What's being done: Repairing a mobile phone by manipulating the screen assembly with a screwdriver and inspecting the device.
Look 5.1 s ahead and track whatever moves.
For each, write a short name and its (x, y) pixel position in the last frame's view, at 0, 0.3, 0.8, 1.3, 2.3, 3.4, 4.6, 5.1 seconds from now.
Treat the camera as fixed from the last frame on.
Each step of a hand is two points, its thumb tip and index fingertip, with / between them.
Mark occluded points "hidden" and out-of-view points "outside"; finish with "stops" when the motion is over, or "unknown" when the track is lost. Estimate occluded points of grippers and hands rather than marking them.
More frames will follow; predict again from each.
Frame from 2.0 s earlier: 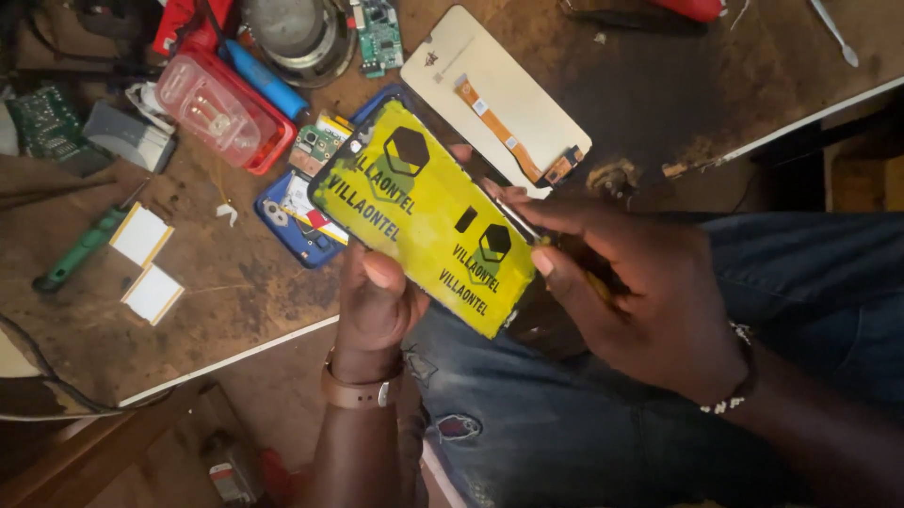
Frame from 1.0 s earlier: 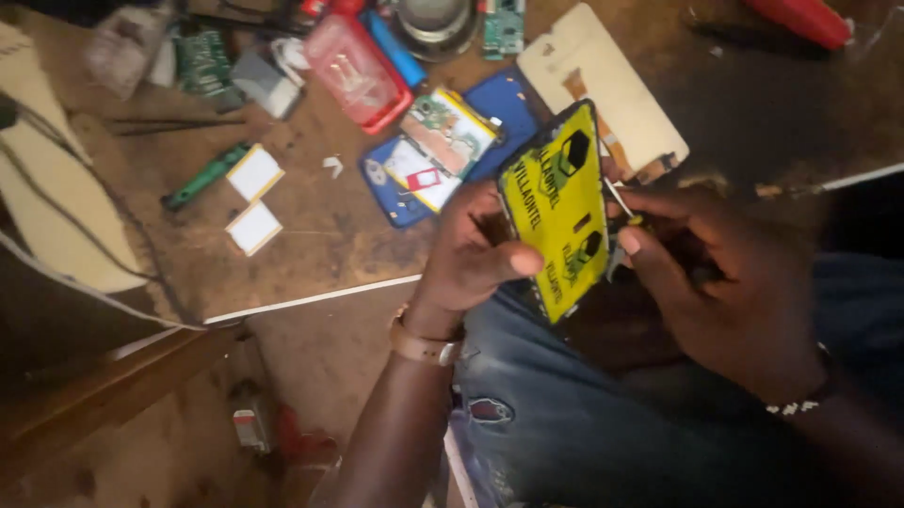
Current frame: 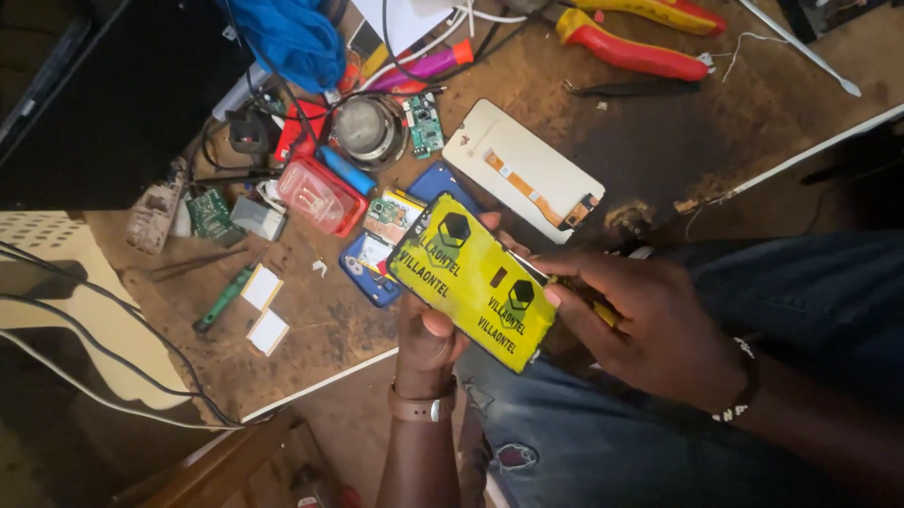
yellow VILLAONTEL phone screen assembly: (473, 282) (477, 280) (483, 281) (474, 278) (480, 280) (650, 250) (452, 348) (467, 376)
yellow and black screwdriver: (572, 292) (576, 293) (564, 284) (579, 297) (564, 281) hidden (543, 361) (557, 386)
left hand: (433, 324)/(488, 219) (443, 327)/(469, 216) (447, 329)/(478, 217) (437, 313)/(461, 209) (453, 320)/(473, 223) (610, 254)/(615, 233) (386, 365)/(448, 287) (409, 387)/(439, 313)
right hand: (555, 299)/(538, 264) (554, 295)/(538, 261) (552, 288)/(544, 279) (557, 290)/(548, 274) (555, 281)/(542, 270) (672, 250)/(651, 234) (566, 375)/(516, 337) (557, 395)/(538, 363)

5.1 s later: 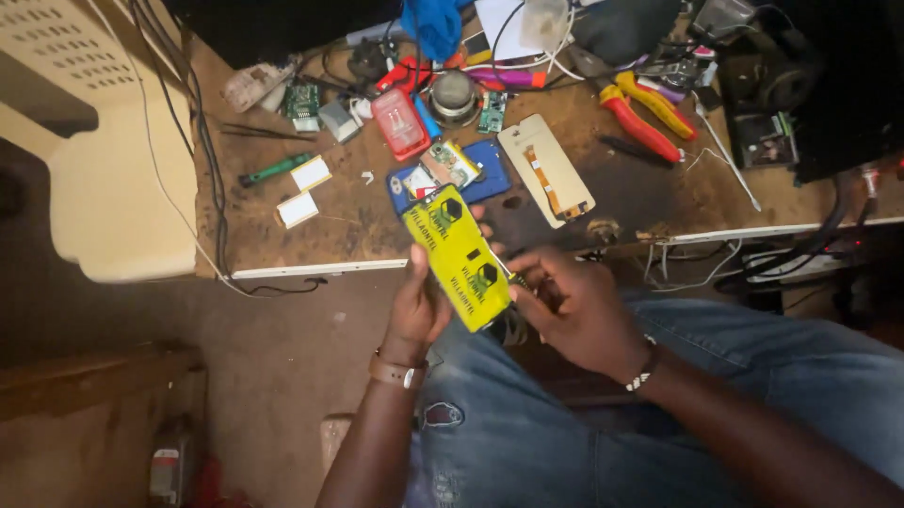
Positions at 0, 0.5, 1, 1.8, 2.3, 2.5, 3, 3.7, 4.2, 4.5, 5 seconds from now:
yellow VILLAONTEL phone screen assembly: (458, 258) (471, 262) (467, 266) (474, 272) (473, 268) (474, 267) (477, 265) (475, 267) (480, 272) (484, 272) (441, 249)
yellow and black screwdriver: (520, 284) (540, 295) (537, 294) (541, 289) (543, 289) (543, 290) (547, 284) (546, 288) (550, 289) (550, 289) (556, 237)
left hand: (416, 244)/(455, 208) (436, 264)/(471, 217) (430, 268)/(469, 219) (438, 273)/(478, 227) (437, 268)/(475, 224) (438, 271)/(476, 225) (448, 274)/(482, 224) (440, 271)/(477, 222) (450, 278)/(486, 228) (451, 276)/(488, 229) (399, 239)/(442, 207)
right hand: (518, 288)/(512, 265) (520, 286)/(512, 256) (522, 291)/(509, 265) (521, 284)/(515, 260) (523, 289)/(514, 266) (524, 289)/(511, 268) (526, 281)/(517, 258) (527, 288)/(516, 267) (532, 286)/(520, 272) (531, 283)/(523, 271) (553, 249)/(544, 223)

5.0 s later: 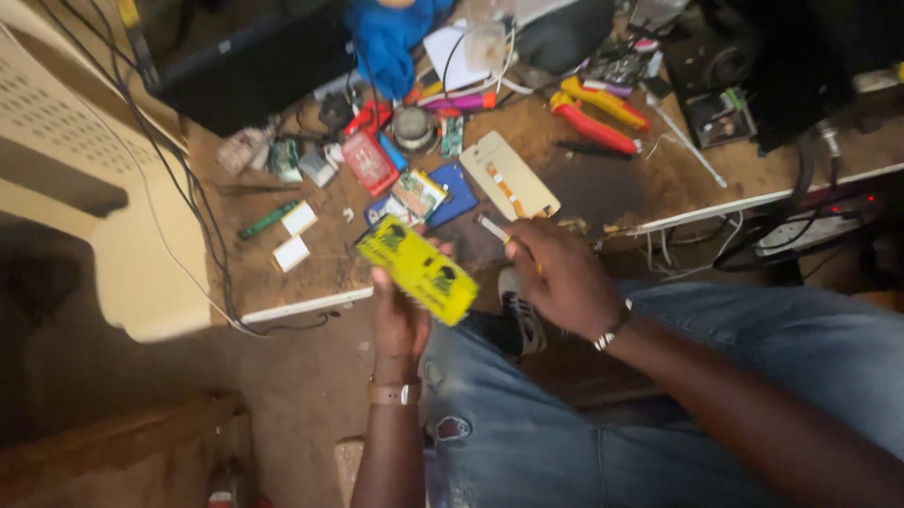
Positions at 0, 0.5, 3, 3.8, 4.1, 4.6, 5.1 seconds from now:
yellow VILLAONTEL phone screen assembly: (417, 270) (360, 251) (318, 241) stops
yellow and black screwdriver: (511, 243) hidden (481, 141) stops
blue Samsung smartphone: hidden hidden outside (494, 240) (445, 275) stops
beige display panel with orange flex cable: (508, 178) (505, 181) (425, 187) stops
left hand: (372, 267)/(414, 231) (305, 223)/(326, 221) outside (455, 267)/(454, 241) (472, 313)/(449, 221) (456, 315)/(448, 229) (399, 307)/(438, 216)
right hand: (516, 254)/(504, 231) (506, 233)/(553, 196) (504, 200)/(483, 167) (529, 260)/(519, 235) (478, 318)/(455, 306) (489, 320)/(487, 265) (487, 321)/(474, 278)

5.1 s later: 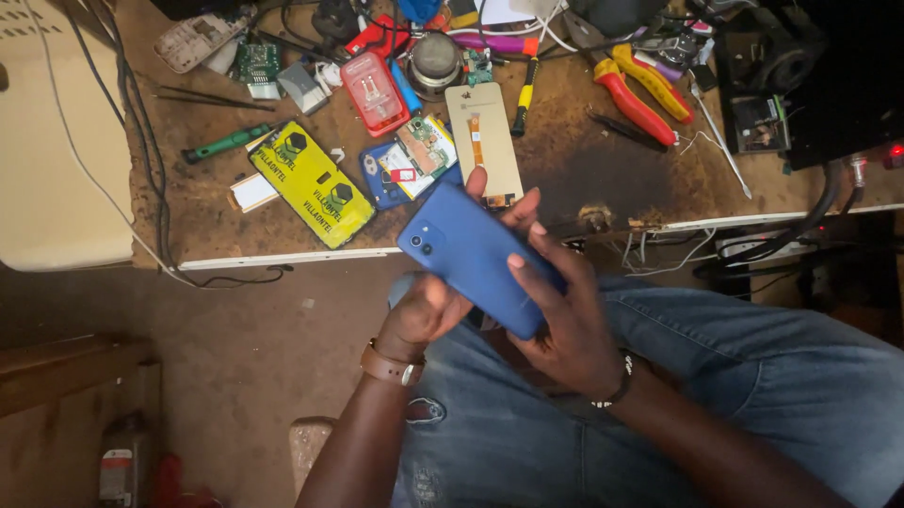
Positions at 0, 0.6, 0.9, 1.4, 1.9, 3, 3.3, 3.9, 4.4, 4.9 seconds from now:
blue Samsung smartphone: (480, 260) (498, 267) (515, 282) (530, 265) stops
left hand: (436, 288)/(481, 177) (457, 228)/(449, 196) (455, 238)/(483, 186) (454, 253)/(496, 196) (474, 265)/(502, 215) (467, 266)/(513, 233) (467, 266)/(507, 228) (467, 267)/(501, 228) (471, 267)/(511, 223) (470, 267)/(510, 229)
right hand: (506, 309)/(514, 260) (503, 335)/(499, 253) (550, 270)/(485, 284) (572, 249)/(495, 263) (570, 256)/(516, 254) (569, 254)/(514, 254) (570, 254)/(516, 254) (569, 255)/(514, 254) (569, 254)/(513, 255) (563, 252)/(508, 249)

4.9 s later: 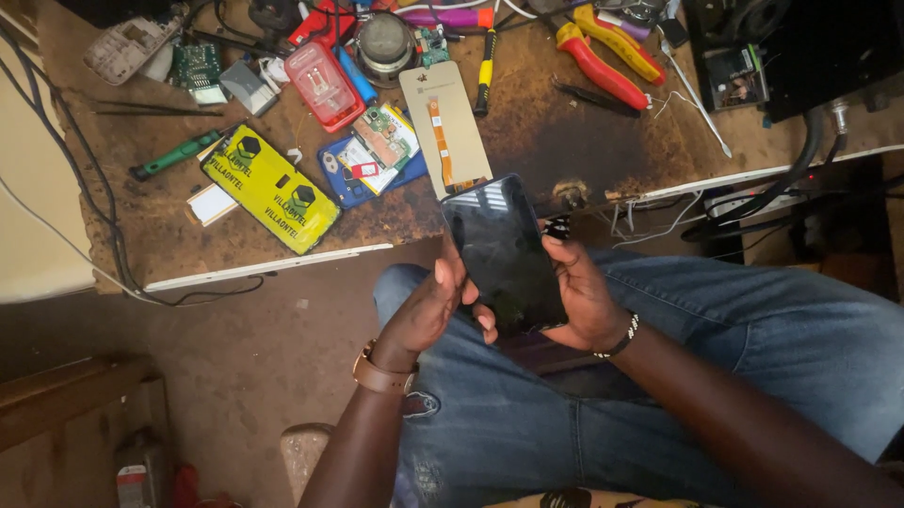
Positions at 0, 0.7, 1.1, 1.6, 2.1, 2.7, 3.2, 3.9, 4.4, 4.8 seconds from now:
blue Samsung smartphone: (504, 255) (504, 254) (504, 255) (504, 255) (489, 229) (434, 250) (433, 251) (432, 250) (438, 246) (441, 246)
left hand: (440, 262)/(482, 216) (438, 261)/(478, 216) (437, 264)/(478, 222) (437, 260)/(475, 208) (478, 258)/(433, 171) (434, 268)/(489, 198) (424, 265)/(479, 191) (395, 257)/(466, 181) (384, 247)/(464, 189) (392, 250)/(452, 209)
right hand: (537, 237)/(481, 239) (528, 238)/(477, 234) (521, 238)/(478, 232) (516, 239)/(485, 229) (487, 281)/(479, 207) (478, 334)/(483, 222) (476, 332)/(474, 229) (468, 333)/(467, 243) (471, 328)/(461, 239) (473, 327)/(462, 237)

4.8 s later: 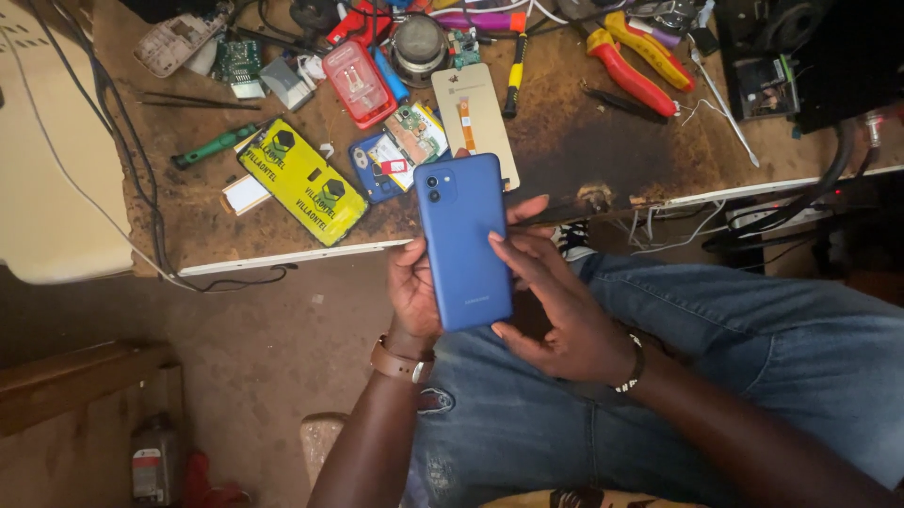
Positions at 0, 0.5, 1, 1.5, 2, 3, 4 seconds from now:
blue Samsung smartphone: (465, 243) (464, 242) (484, 260) (476, 230) (478, 236) (474, 234) (461, 236)
left hand: (416, 245)/(475, 208) (413, 247)/(468, 219) (499, 283)/(436, 164) (463, 222)/(422, 158) (451, 223)/(420, 175) (422, 243)/(494, 212) (400, 213)/(483, 178)
right hand: (494, 323)/(488, 234) (492, 324)/(485, 236) (485, 332)/(483, 242) (512, 321)/(510, 217) (525, 323)/(516, 224) (484, 342)/(483, 249) (495, 315)/(488, 251)

